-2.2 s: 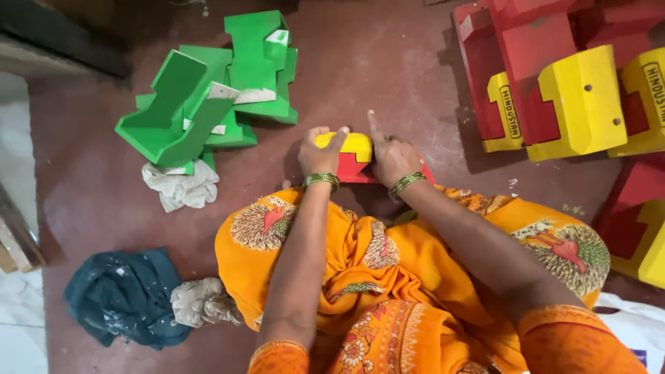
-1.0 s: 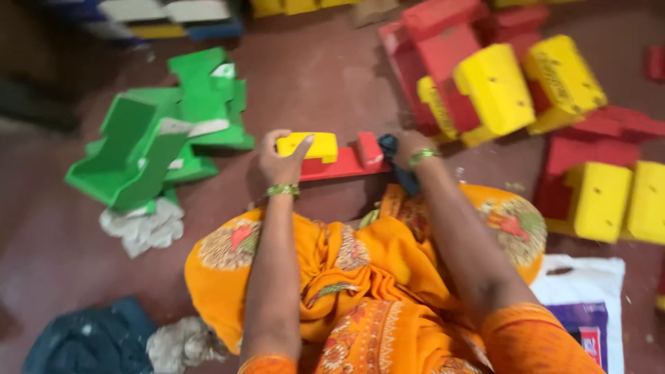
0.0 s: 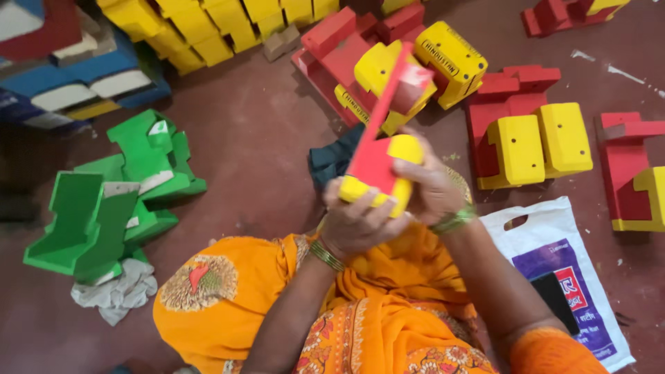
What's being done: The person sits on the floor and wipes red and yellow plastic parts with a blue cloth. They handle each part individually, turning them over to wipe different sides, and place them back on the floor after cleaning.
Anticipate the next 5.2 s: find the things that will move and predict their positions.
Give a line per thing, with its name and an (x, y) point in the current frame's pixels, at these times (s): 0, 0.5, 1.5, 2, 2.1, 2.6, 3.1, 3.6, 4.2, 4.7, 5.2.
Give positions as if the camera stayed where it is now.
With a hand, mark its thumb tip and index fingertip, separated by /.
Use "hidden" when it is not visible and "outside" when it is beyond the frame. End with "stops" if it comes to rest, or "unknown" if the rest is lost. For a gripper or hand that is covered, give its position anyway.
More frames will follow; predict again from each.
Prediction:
red and yellow toy truck body: (387, 140) (574, 121) (556, 125) stops
red and yellow toy truck body: (364, 64) (364, 64) (332, 58) (258, 160) (261, 163) (257, 155) (271, 153) (281, 151) (287, 167) stops
small blue wiping cloth: (335, 162) (335, 162) (335, 162) (335, 162) (335, 162) (339, 150) (315, 164) (293, 158) (272, 199) (280, 224) (269, 205)
left hand: (396, 216)/(403, 215) (322, 193)/(318, 176) (308, 172)/(299, 156) (309, 173)/(306, 167) (303, 170)/(302, 163) (258, 169)/(226, 165) (259, 188)/(220, 183) (276, 179)/(257, 179) (257, 192)/(261, 178) (234, 208)/(247, 183) (233, 201)/(262, 178)
right hand: (403, 160)/(401, 127) (563, 139)/(609, 112) (361, 101)/(373, 32) (294, 133)/(257, 123) (291, 133)/(258, 120) (327, 184)/(316, 134) (327, 154)/(313, 133) (306, 170)/(288, 157) (291, 192)/(273, 174) (273, 218)/(265, 197) (262, 218)/(268, 187)

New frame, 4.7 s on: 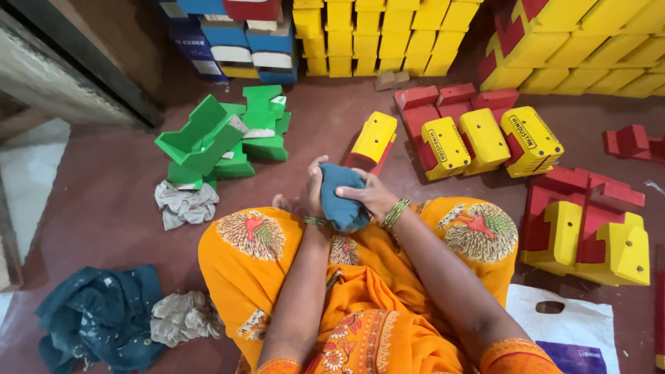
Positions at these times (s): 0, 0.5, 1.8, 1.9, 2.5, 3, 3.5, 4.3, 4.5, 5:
red and yellow toy truck body: (368, 153) (368, 153) (368, 153) (368, 153) (368, 153) (368, 153) (368, 153) (359, 149) (358, 154) (344, 138)
small blue wiping cloth: (342, 196) (340, 178) (391, 200) (394, 207) (474, 248) (535, 279) (530, 209) (386, 121) (382, 105) (353, 104)
left hand: (313, 168)/(328, 157) (313, 165)/(340, 161) (435, 236)/(433, 237) (439, 244)/(443, 238) (477, 271)/(486, 260) (403, 263)/(397, 250) (464, 267)/(483, 238) (357, 203)/(347, 169) (344, 193)/(346, 178) (331, 171)/(324, 135)
right hand: (341, 187)/(339, 172) (333, 182)/(347, 163) (392, 205)/(392, 183) (394, 215)/(395, 190) (474, 259)/(478, 227) (532, 287)/(541, 261) (508, 225)/(539, 198) (387, 134)/(395, 100) (383, 117)/(392, 85) (359, 118)/(352, 106)

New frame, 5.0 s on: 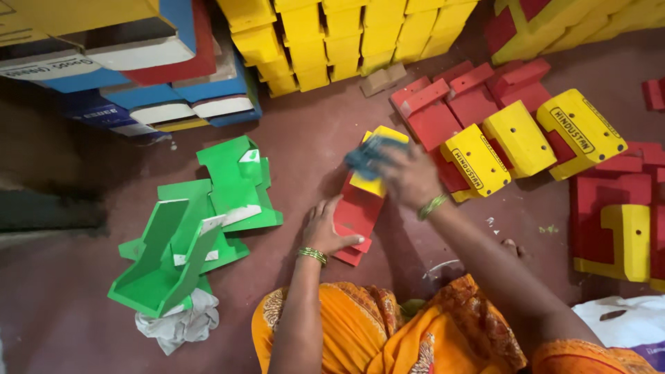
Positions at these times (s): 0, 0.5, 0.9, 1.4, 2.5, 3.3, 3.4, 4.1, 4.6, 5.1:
small blue wiping cloth: (372, 158) (377, 142) (347, 172) (374, 187) (405, 177) (343, 195) (365, 201) (369, 214) (402, 224) (402, 224)
left hand: (360, 241)/(337, 193) (361, 241)/(335, 191) (361, 239)/(325, 187) (362, 239)/(326, 183) outside (374, 252)/(329, 219) (373, 252)/(329, 219) (370, 253)/(323, 215) stops
right hand: (386, 177)/(373, 164) (391, 158)/(384, 152) (364, 175)/(359, 170) (388, 196)/(381, 186) (403, 201)/(402, 191) (365, 210)/(361, 199) (380, 208)/(385, 202) (368, 233)/(356, 213) (478, 297)/(479, 275) (580, 215)/(589, 195)

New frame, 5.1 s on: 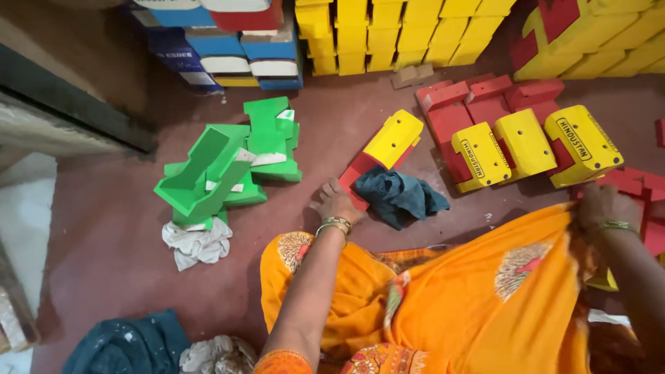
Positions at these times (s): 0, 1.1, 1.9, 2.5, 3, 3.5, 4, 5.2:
small blue wiping cloth: (399, 196) (361, 179) (393, 199) (353, 209) (358, 167) (343, 201) (338, 191) (390, 209)
left hand: (368, 216)/(329, 176) (364, 214)/(327, 176) (359, 201)/(332, 172) (326, 181)/(346, 179) (307, 179)/(305, 178) (299, 176)/(314, 180) (300, 176)/(312, 173) (348, 190)/(329, 175)
right hand: (561, 216)/(572, 200) (378, 177)/(368, 165) (398, 184)/(400, 175) (351, 202)/(355, 175) (361, 177)/(351, 162) (364, 216)/(344, 209) (361, 206)/(337, 192) (409, 211)/(391, 197)

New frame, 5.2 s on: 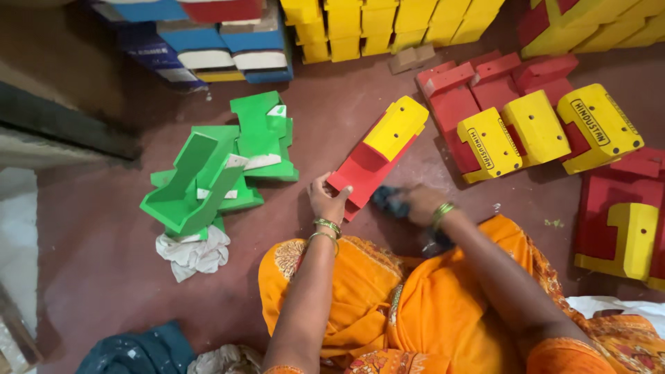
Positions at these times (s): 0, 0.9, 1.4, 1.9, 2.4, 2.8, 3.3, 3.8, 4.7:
small blue wiping cloth: (395, 205) (385, 194) (350, 177) (421, 179) (397, 206) (359, 192) (327, 205) (333, 209) (349, 195)
left hand: (351, 188)/(330, 173) (352, 188)/(330, 173) (350, 189)/(330, 175) (352, 188)/(331, 173) (347, 184)/(325, 177) (320, 174)/(322, 179) (285, 184)/(289, 177) (293, 180)/(298, 174) (303, 176)/(308, 171)
right hand: (416, 208)/(396, 193) (394, 200)/(380, 183) (365, 187)/(353, 174) (431, 186)/(425, 169) (409, 209)/(398, 194) (375, 210)/(365, 189) (333, 219)/(327, 197) (347, 228)/(343, 212) (358, 211)/(351, 204)

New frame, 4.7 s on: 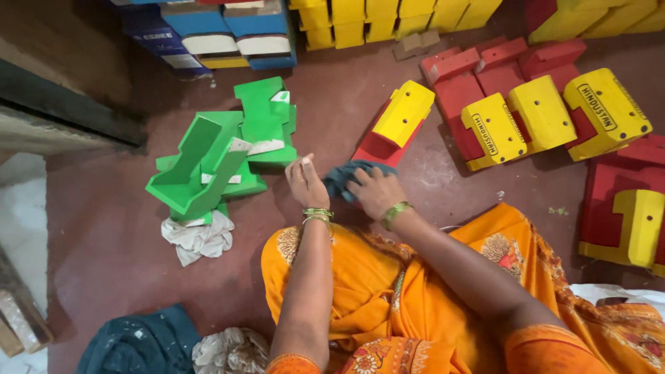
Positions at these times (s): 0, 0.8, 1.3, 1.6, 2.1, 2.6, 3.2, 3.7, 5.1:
red and yellow toy truck body: (393, 133) (391, 135) (373, 151) (376, 147) (373, 149) (373, 156) (373, 159) (413, 170) (412, 175)
small blue wiping cloth: (351, 179) (382, 131) (401, 123) (369, 128) (389, 177) (442, 185) (448, 171) (455, 163) (415, 158)
left hand: (306, 159)/(310, 155) (382, 195)/(341, 154) (362, 203)/(317, 156) (358, 200)/(319, 155) (358, 197)/(320, 155) (349, 180)/(306, 173) (340, 177)/(305, 168) (362, 177)/(335, 147) (359, 184)/(324, 142)
right hand: (360, 194)/(353, 188) (395, 152)/(377, 134) (413, 144)/(399, 128) (386, 140)/(371, 131) (397, 176)/(400, 163) (442, 181)/(439, 169) (453, 170)/(459, 162) (463, 170)/(465, 154) (442, 168)/(429, 156)

